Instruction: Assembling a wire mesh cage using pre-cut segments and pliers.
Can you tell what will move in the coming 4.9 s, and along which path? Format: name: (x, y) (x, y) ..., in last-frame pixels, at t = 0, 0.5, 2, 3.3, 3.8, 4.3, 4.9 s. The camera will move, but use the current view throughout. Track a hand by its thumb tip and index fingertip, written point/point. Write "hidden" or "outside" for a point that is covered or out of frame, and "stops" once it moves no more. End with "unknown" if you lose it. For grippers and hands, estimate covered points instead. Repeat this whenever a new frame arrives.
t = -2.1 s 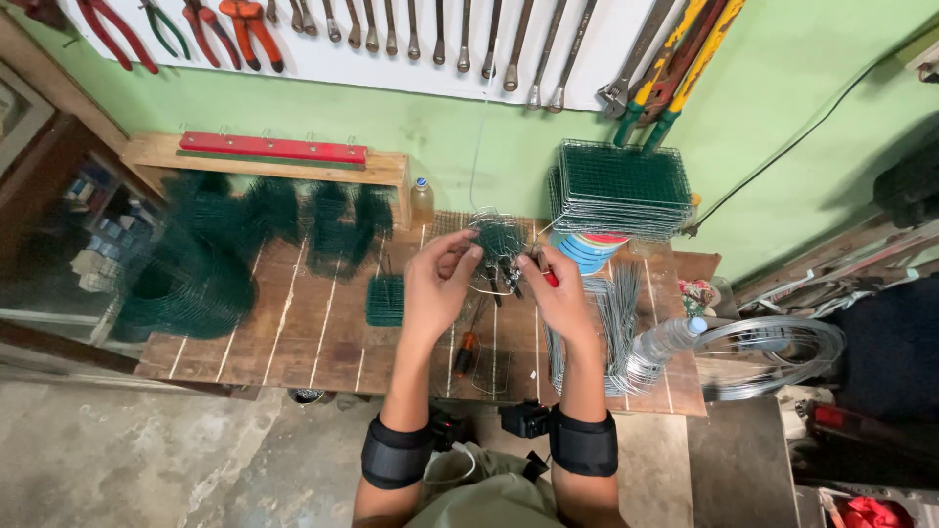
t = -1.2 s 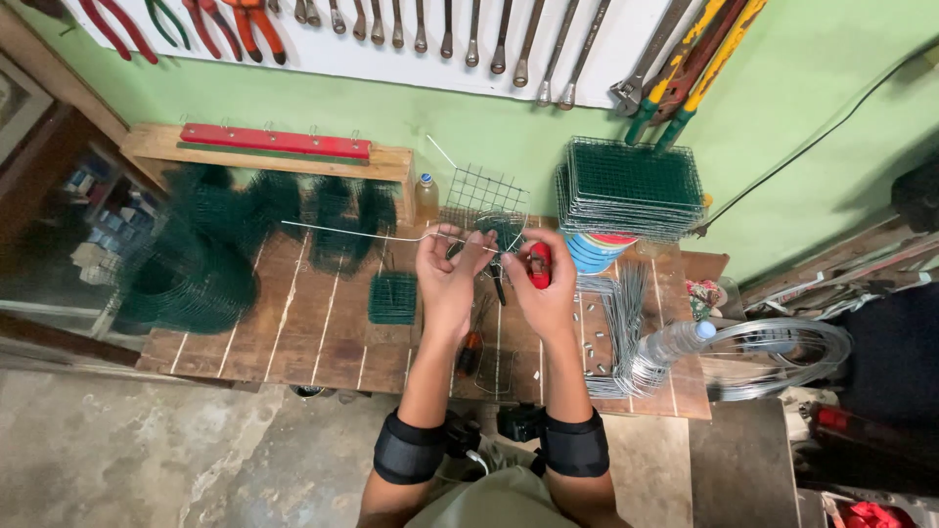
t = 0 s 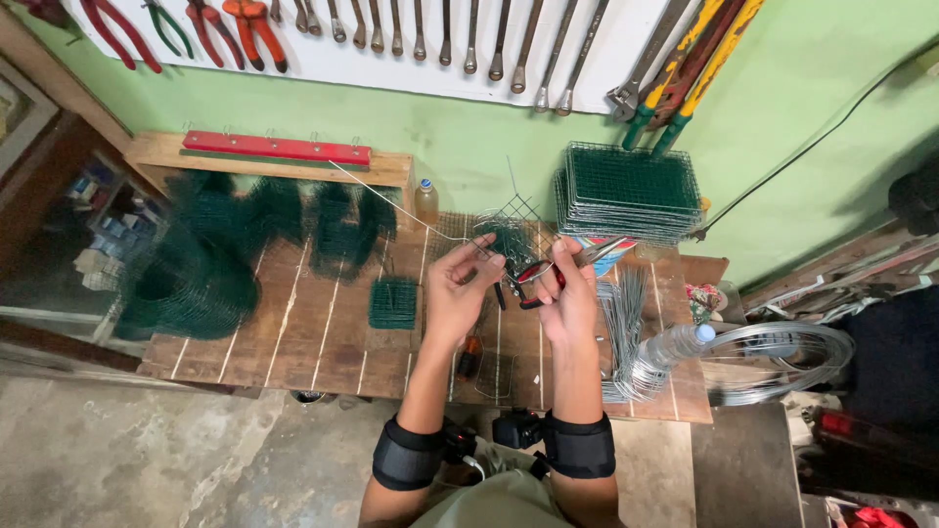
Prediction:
red-handled pliers: (572, 261) (571, 266) (541, 287) (541, 288) (542, 289) (537, 285) (512, 258)
small mesh panel with bent wire frame: (511, 230) (510, 235) (493, 223) (499, 220) (500, 217) (488, 220) (466, 188)
left hand: (500, 261)/(493, 238) (505, 267)/(501, 249) (491, 258)/(489, 236) (477, 255)/(467, 252) (476, 251)/(466, 243) (469, 256)/(460, 243) (443, 217)/(443, 207)
right hand: (563, 247)/(562, 241) (563, 244)/(562, 244) (520, 276)/(522, 261) (528, 275)/(528, 266) (518, 275)/(524, 264) (512, 274)/(518, 259) (488, 243)/(488, 227)

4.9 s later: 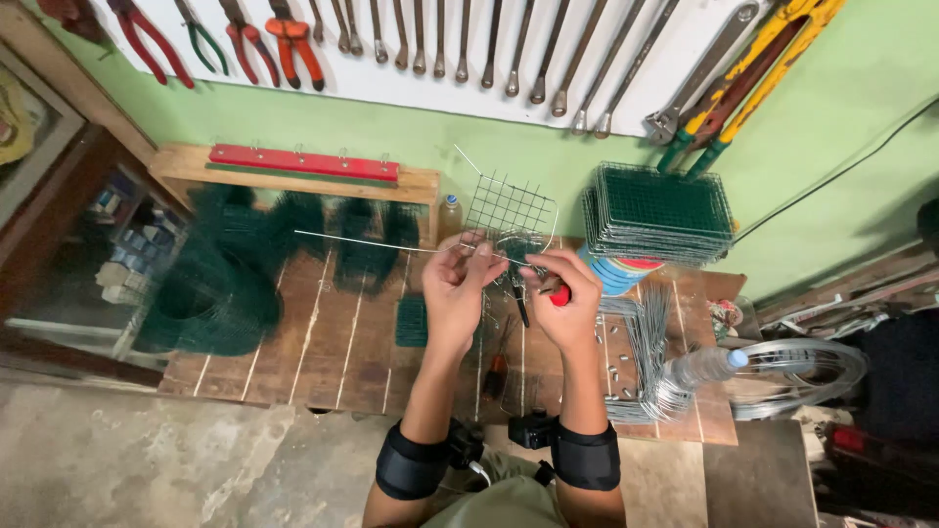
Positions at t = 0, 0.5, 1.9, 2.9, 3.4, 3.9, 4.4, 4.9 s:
red-handled pliers: (553, 289) (519, 263) (468, 276) (474, 270) (470, 279) (476, 287) stops
small mesh panel with bent wire frame: (508, 217) (478, 196) (426, 220) (423, 219) (417, 223) (404, 221) (421, 229) (427, 235)
left hand: (484, 246)/(483, 236) (460, 230)/(457, 226) (418, 250)/(406, 221) (424, 251)/(413, 222) (417, 257)/(406, 230) (411, 259)/(403, 233) (419, 267)/(412, 246) (427, 270)/(421, 250)
right hand: (529, 273)/(530, 258) (503, 256)/(497, 241) (443, 266)/(445, 250) (463, 272)/(445, 250) (448, 266)/(438, 261) (434, 266)/(447, 259) (447, 272)/(459, 272) (457, 274)/(462, 274)

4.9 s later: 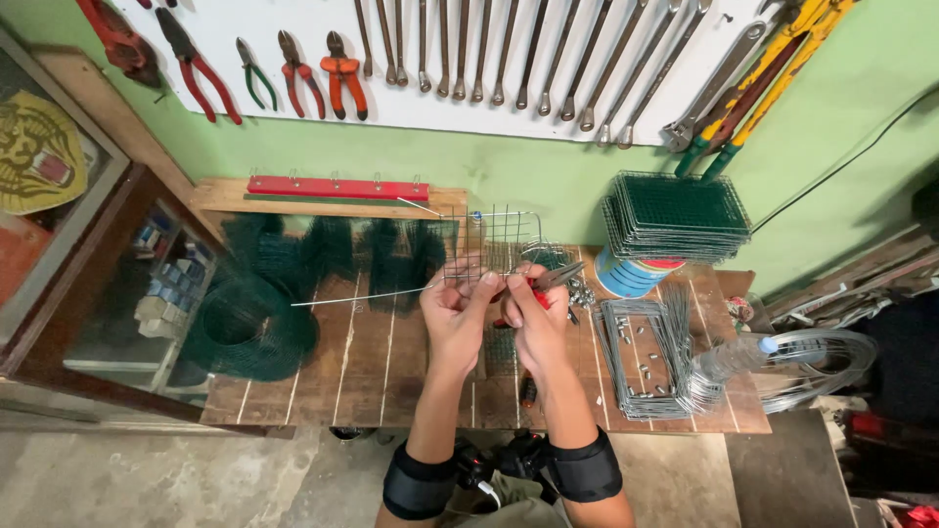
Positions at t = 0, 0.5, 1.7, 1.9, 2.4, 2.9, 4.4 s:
red-handled pliers: (540, 287) (545, 291) (554, 313) (545, 316) (523, 312) (552, 303) (547, 316)
small mesh panel with bent wire frame: (486, 245) (499, 246) (503, 254) (499, 254) (494, 253) (478, 256) (475, 255)
left hand: (490, 277)/(481, 260) (502, 278)/(490, 254) (506, 287)/(491, 247) (503, 285)/(487, 246) (490, 286)/(487, 263) (463, 271)/(479, 257) (504, 287)/(501, 268)
right hand: (515, 280)/(520, 280) (526, 281)/(528, 281) (525, 295)/(535, 297) (526, 302)/(530, 295) (514, 301)/(518, 285) (530, 284)/(529, 271) (531, 295)/(524, 285)

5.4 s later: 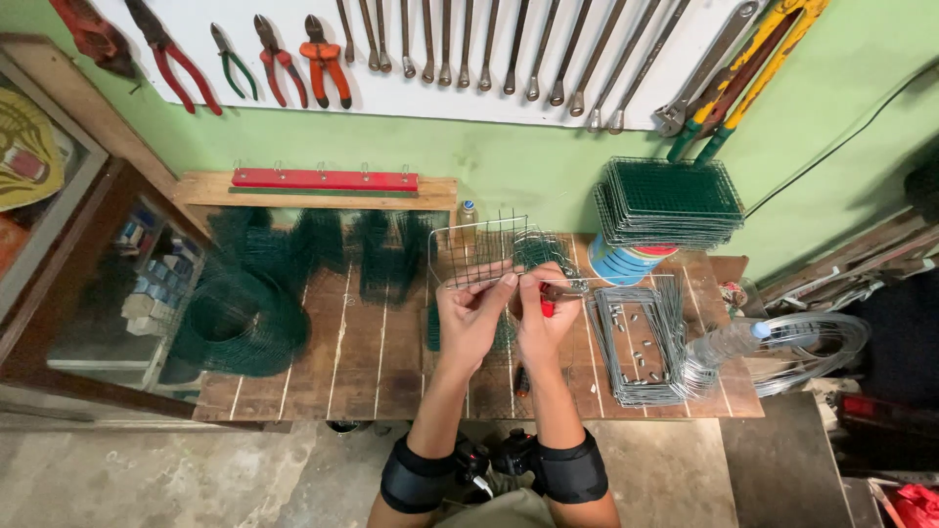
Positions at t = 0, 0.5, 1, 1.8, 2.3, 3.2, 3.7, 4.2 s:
red-handled pliers: (546, 299) (543, 290) (535, 297) (530, 302) (528, 305) (552, 277) (537, 300) (531, 304)
small mesh panel with bent wire frame: (474, 251) (473, 252) (465, 252) (465, 259) (463, 269) (475, 262) (463, 258) (463, 259)
left hand: (510, 280)/(509, 263) (510, 278)/(507, 263) (503, 272)/(496, 260) (502, 278)/(494, 266) (495, 283)/(490, 272) (506, 290)/(501, 273) (502, 286)/(493, 273) (500, 285)/(492, 273)
right hand: (523, 278)/(527, 282) (528, 269)/(528, 279) (524, 281)/(523, 272) (523, 280)/(507, 296) (516, 283)/(513, 294) (525, 286)/(540, 268) (518, 283)/(528, 288) (516, 286)/(521, 298)

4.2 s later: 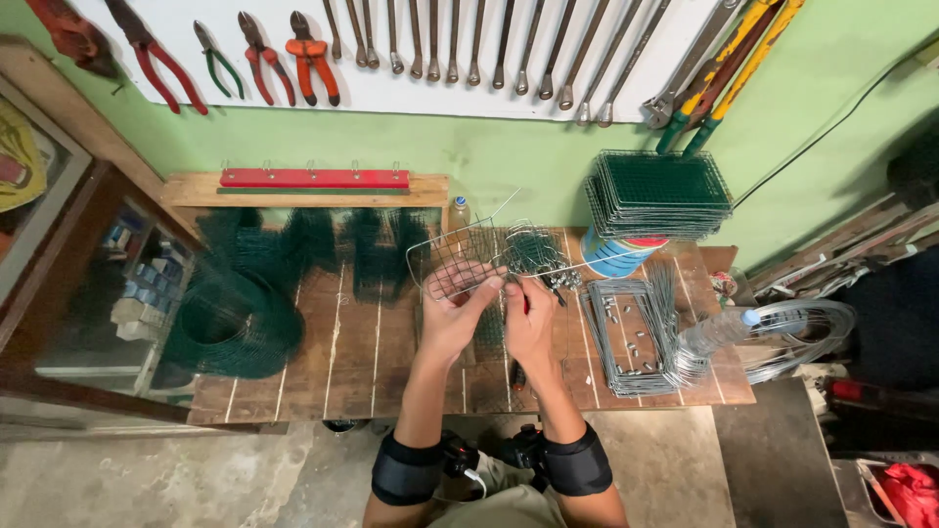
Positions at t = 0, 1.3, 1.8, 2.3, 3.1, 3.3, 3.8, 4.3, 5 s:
red-handled pliers: (525, 301) (516, 297) (516, 302) (514, 304) (546, 300) (548, 298) (552, 298) (545, 301) (546, 292)
small mesh panel with bent wire frame: (456, 257) (464, 269) (466, 272) (468, 265) (512, 241) (518, 236) (513, 241) (484, 234) (472, 227)
left hand: (494, 282)/(486, 270) (505, 290)/(504, 280) (505, 290)/(503, 281) (503, 282)/(502, 270) (484, 276)/(477, 250) (479, 277)/(466, 247) (490, 286)/(486, 260) (460, 267)/(454, 245) (449, 262)/(444, 238)
right hand: (510, 283)/(515, 294) (527, 293)/(511, 292) (528, 294)/(508, 314) (517, 284)/(507, 309) (553, 279)/(549, 270) (559, 273)/(557, 271) (564, 269)/(557, 278) (534, 285)/(530, 292) (521, 286)/(527, 251)

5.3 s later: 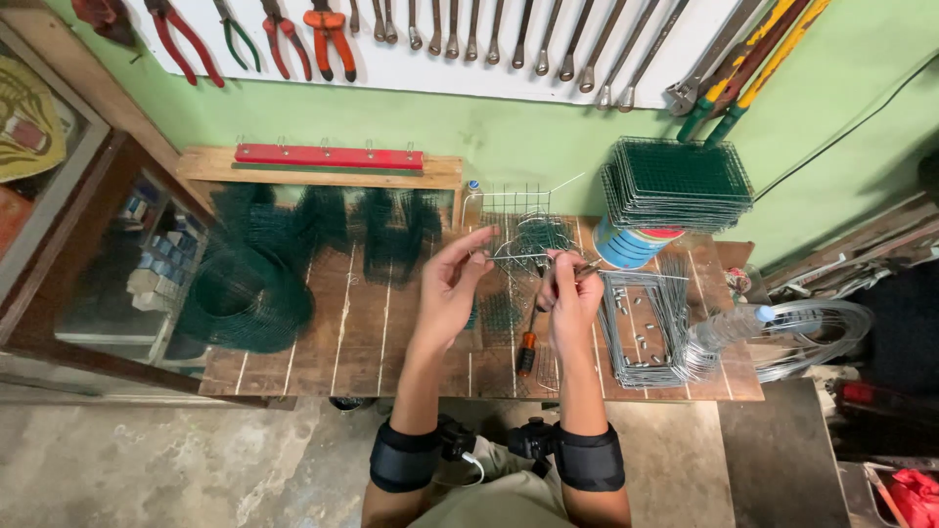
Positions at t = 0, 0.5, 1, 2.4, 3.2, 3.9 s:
red-handled pliers: (560, 282) (560, 286) (566, 292) (517, 305) (518, 300) (538, 296)
small mesh panel with bent wire frame: (514, 223) (511, 229) (517, 231) (501, 232) (495, 262) (504, 242)
left hand: (480, 254)/(486, 229) (507, 277)/(502, 226) (514, 276)/(505, 230) (505, 272)/(500, 239) (501, 274)/(516, 266) (502, 271)/(502, 253)
right hand: (564, 258)/(548, 251) (559, 264)/(543, 265) (560, 272)/(546, 268) (526, 275)/(505, 301) (528, 272)/(517, 307) (521, 276)/(522, 281)

